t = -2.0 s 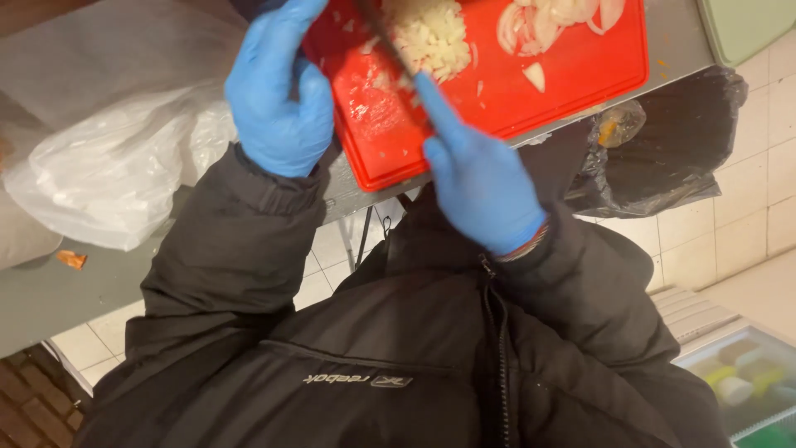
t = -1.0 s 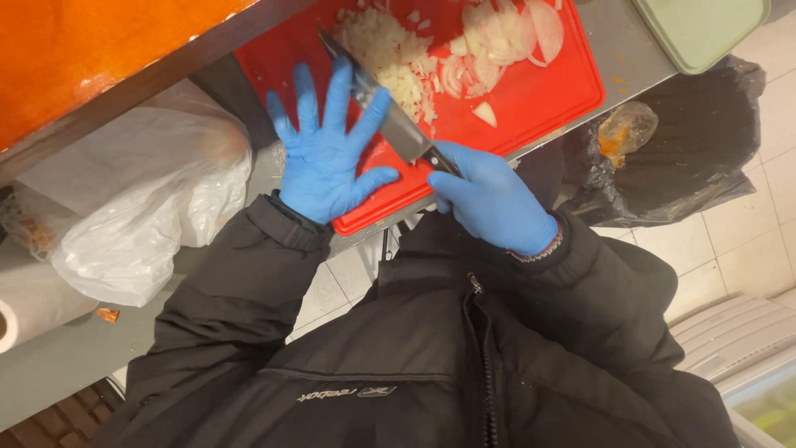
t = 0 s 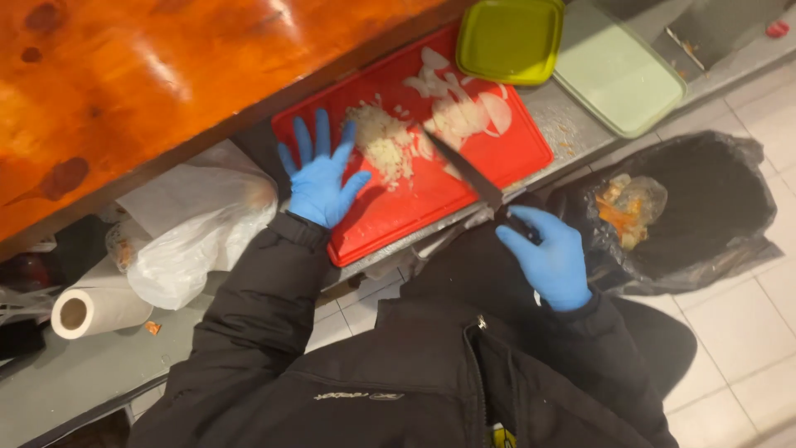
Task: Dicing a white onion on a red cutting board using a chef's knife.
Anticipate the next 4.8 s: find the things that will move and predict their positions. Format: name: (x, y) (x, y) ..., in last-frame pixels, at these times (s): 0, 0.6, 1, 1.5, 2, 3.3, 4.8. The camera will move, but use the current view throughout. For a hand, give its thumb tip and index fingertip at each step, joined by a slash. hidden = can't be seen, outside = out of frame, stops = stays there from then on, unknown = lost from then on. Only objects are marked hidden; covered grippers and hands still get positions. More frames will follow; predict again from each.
chef's knife: (479, 183) (553, 176) (563, 174) (562, 163) (536, 153) (328, 121) (345, 144)
small onion slice: hidden hidden (418, 107) (407, 90) (358, 164) (355, 153) (340, 153)
left hand: (369, 183)/(350, 127) (422, 131)/(452, 105) (415, 108)/(422, 103) (407, 107)/(408, 93) (359, 177)/(351, 147) (345, 170)/(348, 169) (326, 147)/(325, 133)
right hand: (499, 236)/(509, 215) (553, 222)/(565, 209) (552, 218)/(564, 204) (553, 216)/(564, 202) (541, 219)/(545, 198) (364, 167)/(349, 123) (367, 183)/(355, 138)

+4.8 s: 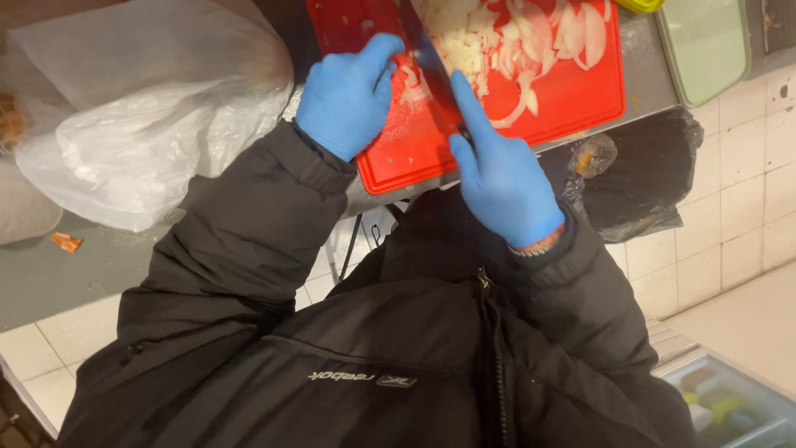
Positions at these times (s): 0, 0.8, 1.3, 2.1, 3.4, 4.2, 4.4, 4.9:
chef's knife: (438, 81) (569, 99) (516, 99) (401, 81) (391, 77) (385, 73) (382, 77) (381, 168)
thin curved onion strip: (514, 112) (498, 138) (417, 114) (398, 129) (394, 107) (392, 113) hidden hidden
left hand: (392, 67)/(398, 47) (483, 162)/(477, 136) (404, 143)/(396, 135) (378, 131)/(381, 117) (381, 120)/(375, 114) (385, 128)/(372, 116) (385, 121)/(374, 116) (338, 78)/(334, 57)
right hand: (450, 146)/(458, 78) (565, 146)/(596, 87) (527, 165)/(544, 103) (428, 159)/(426, 99) (422, 143)/(412, 74) (415, 136)/(408, 66) (405, 149)/(400, 91) (423, 219)/(417, 165)

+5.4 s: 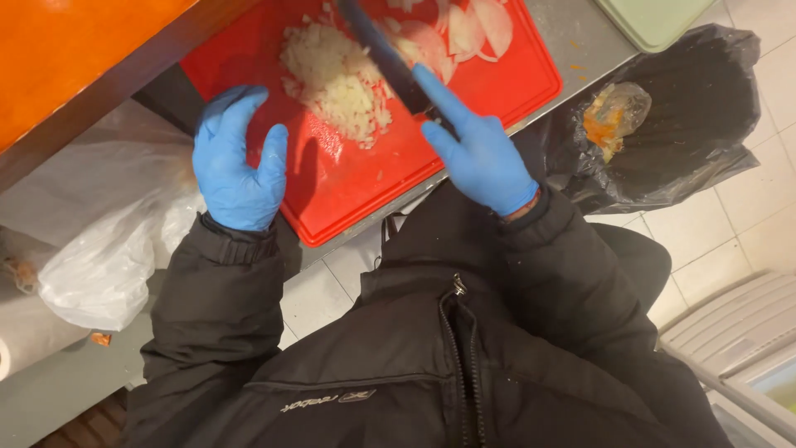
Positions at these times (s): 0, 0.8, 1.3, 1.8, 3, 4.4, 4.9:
chef's knife: (396, 72) outside outside outside (342, 113) (314, 94) (329, 110)
white onion wedge: hidden outside outside (327, 137) (354, 138) (350, 121) (351, 121)
left hand: (285, 126)/(266, 90) outside outside (337, 150)/(337, 118) (355, 149)/(342, 133) (348, 137)/(333, 133) (343, 131)/(339, 129)
right hand: (429, 132)/(424, 68) (513, 51)/outside (511, 34)/outside (515, 37)/outside (395, 177)/(375, 124) (359, 138)/(333, 83) (374, 164)/(342, 111)

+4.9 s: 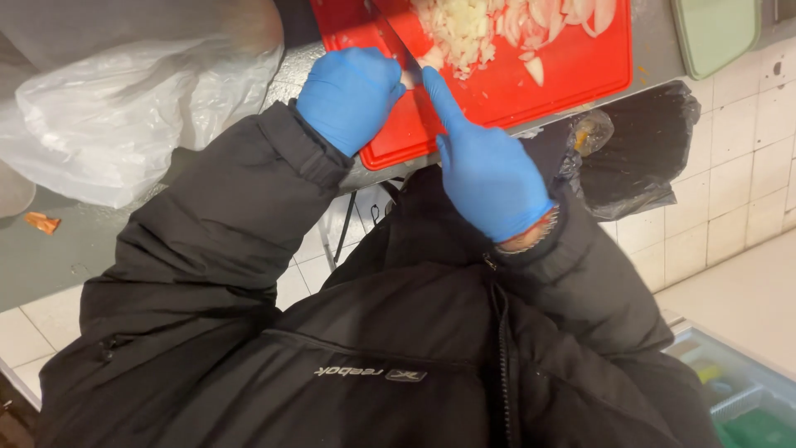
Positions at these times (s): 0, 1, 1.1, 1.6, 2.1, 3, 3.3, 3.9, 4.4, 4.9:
chef's knife: (407, 60) (576, 37) (630, 24) (661, 9) (652, 10) (529, 70) (449, 104) (405, 83) (406, 77) (380, 56)
white onion wedge: hidden outside outside outside outside (403, 122) (416, 120) (399, 112) (402, 97) (395, 94)
left hand: (399, 86)/(392, 82) (433, 57)/(457, 17) (491, 16)/outside outside outside (393, 142)/(403, 104) (401, 135)/(408, 107) (389, 125)/(388, 105) (388, 115)/(385, 94) (392, 107)/(376, 95)
right hand: (436, 138)/(425, 67) (552, 121)/(584, 52) (594, 96)/(647, 28) (625, 85)/(677, 26) (620, 77)/(669, 21) (551, 154)/(583, 81) (480, 187)/(478, 118) (440, 144)/(429, 76) (439, 158)/(426, 93) (420, 127)/(413, 62)

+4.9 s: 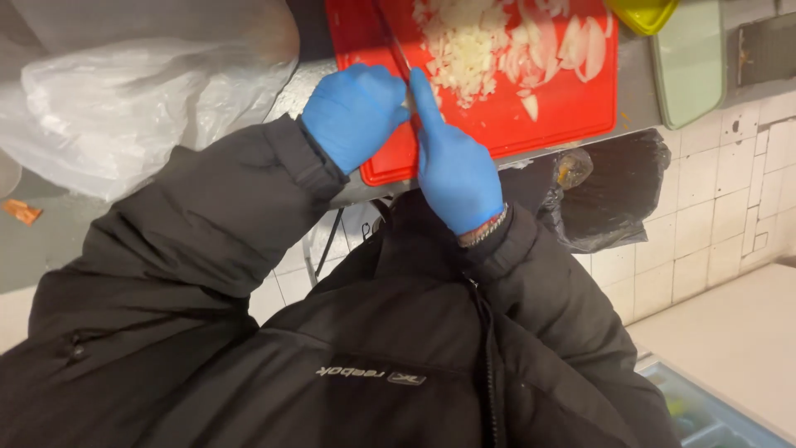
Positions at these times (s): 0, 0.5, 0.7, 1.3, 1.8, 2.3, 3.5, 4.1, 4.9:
chef's knife: (403, 62) (401, 52) (399, 53) (422, 111) (643, 96) (677, 68) (443, 91) (350, 21) (352, 47)
pile of diced onion: (465, 45) (465, 45) (465, 45) (459, 67) (422, 20) stops
broad translucent onion slice: (593, 49) (593, 49) (593, 49) (593, 49) (593, 49) (586, 94) (361, 86) (355, 78) (358, 85)
left hand: (402, 115)/(387, 101) (398, 103)/(387, 94) (398, 97)/(389, 93) (384, 69)/(382, 52) (447, 103)/(465, 64) (589, 82)/(604, 77) (368, 113)/(346, 50) (360, 123)/(337, 84) (351, 116)/(336, 97)
right hand: (431, 137)/(435, 73) (427, 127)/(432, 48) (422, 137)/(424, 67) (448, 176)/(452, 117) (606, 138)/(658, 97) (628, 125)/(689, 84) (465, 178)/(481, 109) (384, 109)/(378, 35) (385, 137)/(382, 66)

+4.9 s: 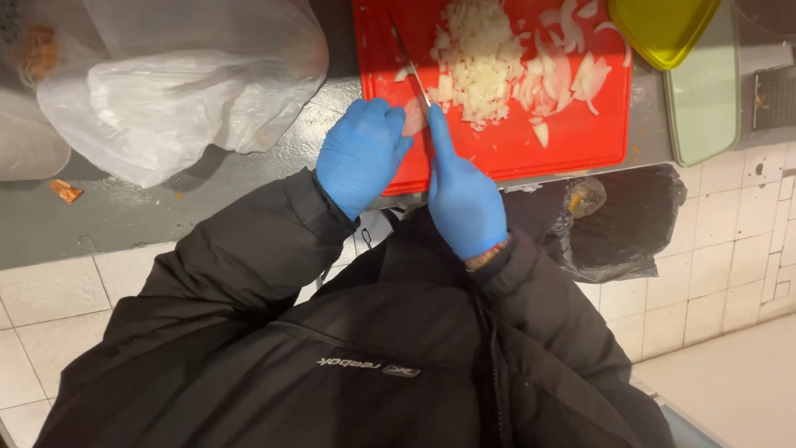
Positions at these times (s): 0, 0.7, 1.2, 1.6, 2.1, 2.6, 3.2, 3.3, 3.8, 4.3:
chef's knife: (418, 85) (457, 125) (439, 122) (408, 88) (418, 105) (432, 103) (425, 143) (418, 140) (646, 155) (645, 167)
broad translucent onion slice: (413, 117) (411, 145) (416, 129) (415, 131) (415, 126) (418, 125) (435, 147) (431, 149) hidden hidden
left hand: (404, 144)/(393, 126) (398, 148)/(413, 122) (417, 152)/(400, 123) (413, 144)/(406, 128) (407, 134)/(400, 125) (404, 156)/(395, 139) (371, 101)/(378, 82) (372, 85)/(377, 62) (483, 61)/outside (555, 22)/(554, 14)
right hand: (436, 166)/(442, 104) (474, 181)/(487, 118) (462, 201)/(468, 136) (438, 165)/(445, 106) (433, 168)/(442, 101) (454, 185)/(459, 119) (448, 217)/(466, 157) (437, 218)/(450, 159) (609, 216)/(651, 167) (609, 228)/(638, 192)

